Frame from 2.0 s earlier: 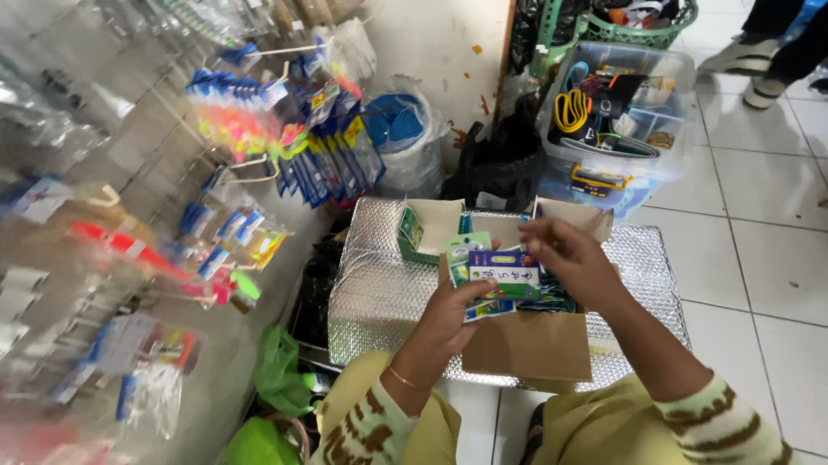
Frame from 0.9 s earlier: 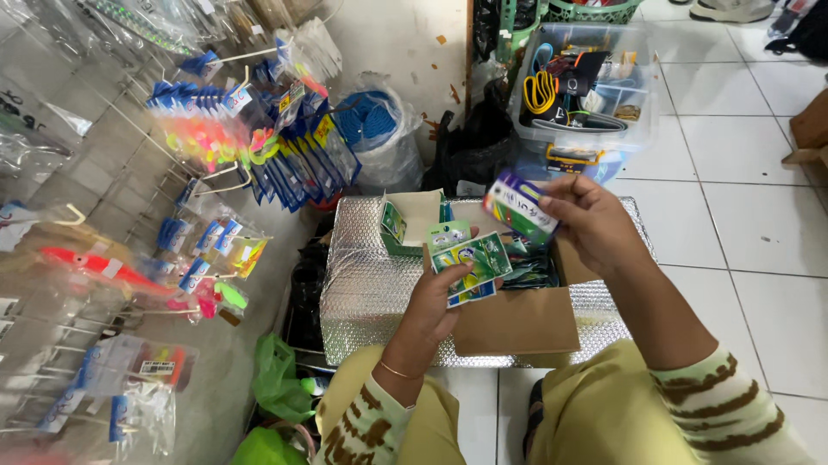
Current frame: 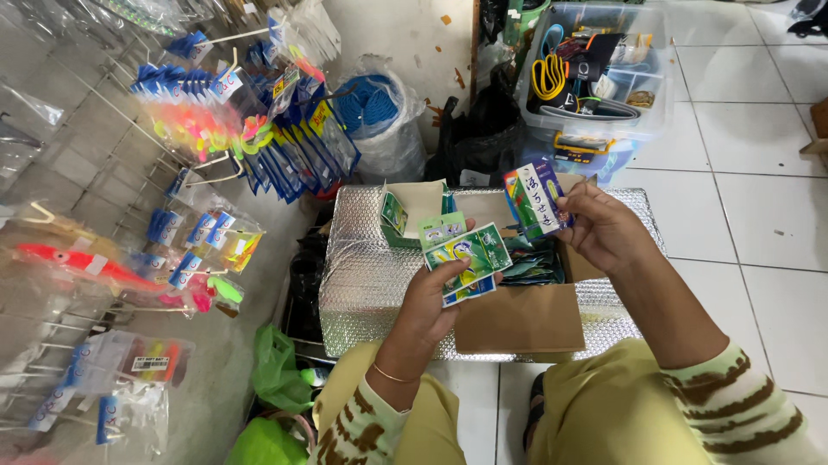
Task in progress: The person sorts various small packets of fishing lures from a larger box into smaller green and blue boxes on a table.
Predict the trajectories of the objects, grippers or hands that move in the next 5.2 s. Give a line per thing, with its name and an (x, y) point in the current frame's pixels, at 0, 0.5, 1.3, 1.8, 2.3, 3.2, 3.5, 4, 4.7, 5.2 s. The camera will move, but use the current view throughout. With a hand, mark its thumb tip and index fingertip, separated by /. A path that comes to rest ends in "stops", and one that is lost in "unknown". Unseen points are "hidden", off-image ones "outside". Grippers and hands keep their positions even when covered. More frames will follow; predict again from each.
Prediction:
purple hook packet with white label: (537, 199) (538, 177) (529, 191) (530, 194) (527, 192) hidden hidden hidden hidden hidden
green hook packet with fish picture: (467, 257) (469, 251) (476, 239) (480, 244) (478, 243) (476, 253) (482, 257) (502, 252) (511, 242) (533, 198)
blue hook packet with fish picture: (470, 288) (472, 285) (474, 278) (477, 282) (476, 281) (477, 282) (479, 285) (473, 287) (478, 283) (462, 270)
purple hook packet with pale green back: (442, 230) (445, 228) (450, 220) (453, 222) (452, 222) (450, 227) (451, 232) (460, 238) (463, 243) (441, 236)
left hand: (478, 253)/(476, 244) (481, 252)/(479, 241) (480, 256)/(481, 225) (482, 259)/(475, 227) (481, 257)/(474, 226) (483, 248)/(485, 237) (483, 246)/(487, 238) (480, 249)/(491, 244) (494, 255)/(485, 254) (465, 248)/(472, 233)
right hand: (561, 208)/(568, 205) (548, 176)/(543, 168) (540, 200)/(545, 198) (540, 201)/(540, 206) (544, 198)/(544, 199) (515, 246)/(507, 236) (501, 270)/(504, 248) (527, 244)/(525, 234) (521, 241)/(518, 236) (555, 193)/(556, 189)

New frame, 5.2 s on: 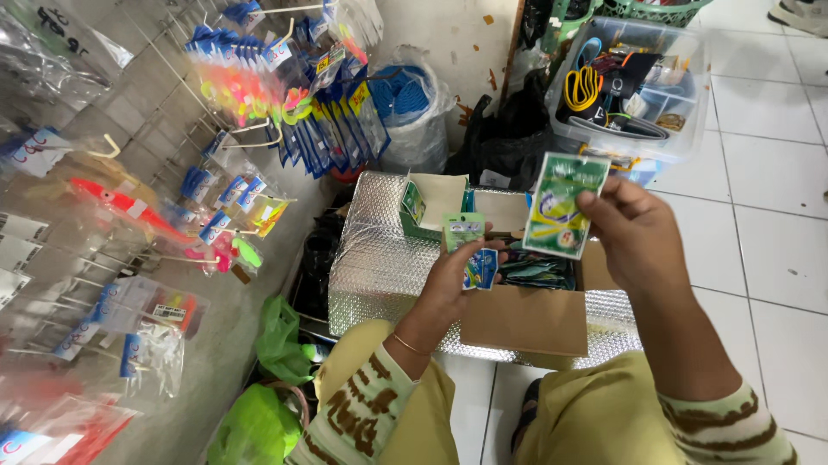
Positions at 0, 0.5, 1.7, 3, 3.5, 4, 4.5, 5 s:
green hook packet with fish picture: (565, 205) (468, 170) (405, 195) (425, 202) stops
blue hook packet with fish picture: (480, 269) (533, 322) (500, 292) (522, 275) (555, 268) (572, 279) (571, 275) (604, 215)
purple hook packet with pale green back: (463, 234) (529, 276) (488, 249) (485, 240) (510, 259) (528, 275) (527, 272) (458, 242)
left hand: (485, 247)/(494, 234) (551, 302)/(554, 298) (507, 267)/(521, 246) (489, 252)/(515, 232) (550, 295)/(536, 265) (575, 324)/(562, 294) (568, 317)/(557, 287) (469, 245)/(486, 229)
right hand: (584, 204)/(585, 201) (476, 168)/(478, 167) (415, 201)/(410, 189) (530, 300)/(544, 282) (581, 271)/(578, 276) (606, 259)/(588, 281) (600, 262)/(598, 260) (633, 201)/(638, 200)

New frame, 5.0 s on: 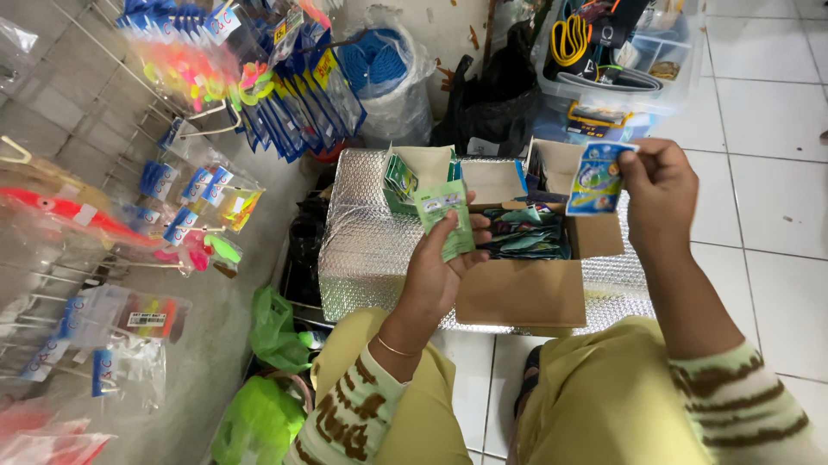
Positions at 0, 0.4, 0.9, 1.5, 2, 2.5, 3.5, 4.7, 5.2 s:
blue hook packet with fish picture: (599, 178) (510, 163) (471, 184) (467, 180) stops
purple hook packet with pale green back: (445, 220) (412, 216) (427, 221) (434, 222) (447, 216) (516, 242) (526, 255) (549, 167) (547, 164)
left hand: (456, 222)/(474, 204) (418, 217)/(433, 199) (437, 224)/(453, 206) (443, 225)/(459, 205) (418, 214)/(466, 199) (502, 247)/(498, 224) (528, 266)/(516, 259) (496, 245)/(501, 237) (501, 248)/(507, 240)
right hand: (629, 161)/(635, 159) (515, 145)/(509, 139) (477, 182)/(471, 184) (476, 187)/(469, 174) (486, 165)/(479, 157) (546, 238)/(528, 227) (542, 261)/(539, 252) (566, 162)/(555, 155) (555, 172)/(554, 150)

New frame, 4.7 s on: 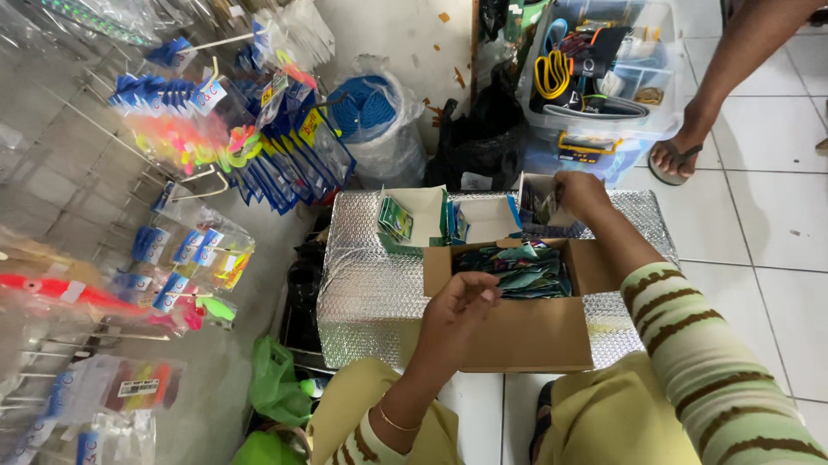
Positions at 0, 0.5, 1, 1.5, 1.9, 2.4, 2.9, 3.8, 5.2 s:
left hand: (490, 299)/(495, 289) (496, 301)/(501, 292) (506, 307)/(511, 299) (508, 311)/(515, 301) (509, 308)/(514, 299) (503, 308)/(510, 294) (489, 301)/(494, 284) (474, 293)/(477, 278) (453, 274)/(483, 266)
right hand: (559, 199)/(547, 192) (549, 210)/(546, 187) (547, 227)/(536, 197) (537, 202)/(540, 202) (518, 210)/(551, 208) (514, 197)/(541, 221) (540, 213)/(548, 206) (512, 288)/(506, 280) (499, 327)/(488, 322)

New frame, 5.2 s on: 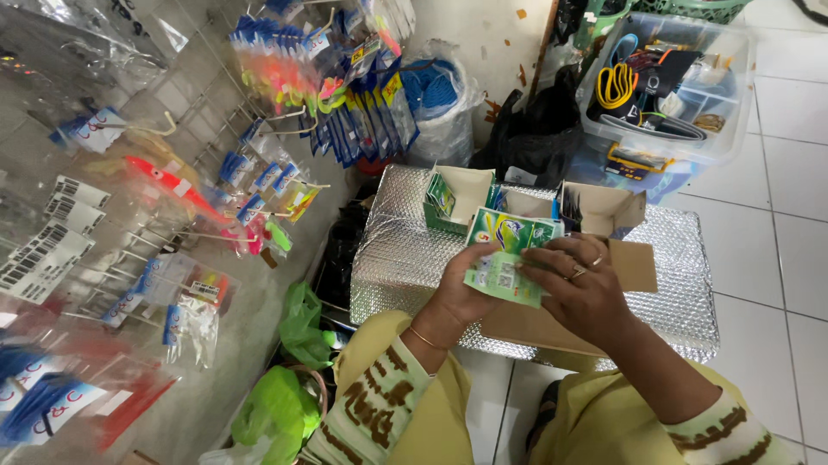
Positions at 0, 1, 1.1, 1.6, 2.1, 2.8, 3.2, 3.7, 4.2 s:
purple hook packet with white label: hidden (572, 227) (575, 225) (579, 228) (596, 235) (575, 207) stops
bunch of green hook packets: (510, 256) (507, 257) (504, 259) (539, 283) (540, 279) (510, 258) stops
left hand: (493, 240)/(522, 237) (503, 242)/(514, 250) (503, 249)/(507, 251) (548, 288)/(544, 278) (556, 281)/(559, 275) (511, 255)/(512, 258) (518, 254)/(519, 258) stops
right hand: (532, 285)/(522, 280) (598, 241)/(593, 235) (602, 241)/(598, 234) (603, 241)/(599, 236) (601, 225)/(592, 203) (594, 212)/(584, 213) (589, 210)/(576, 201) (594, 195)/(584, 188) (582, 227)/(588, 223)

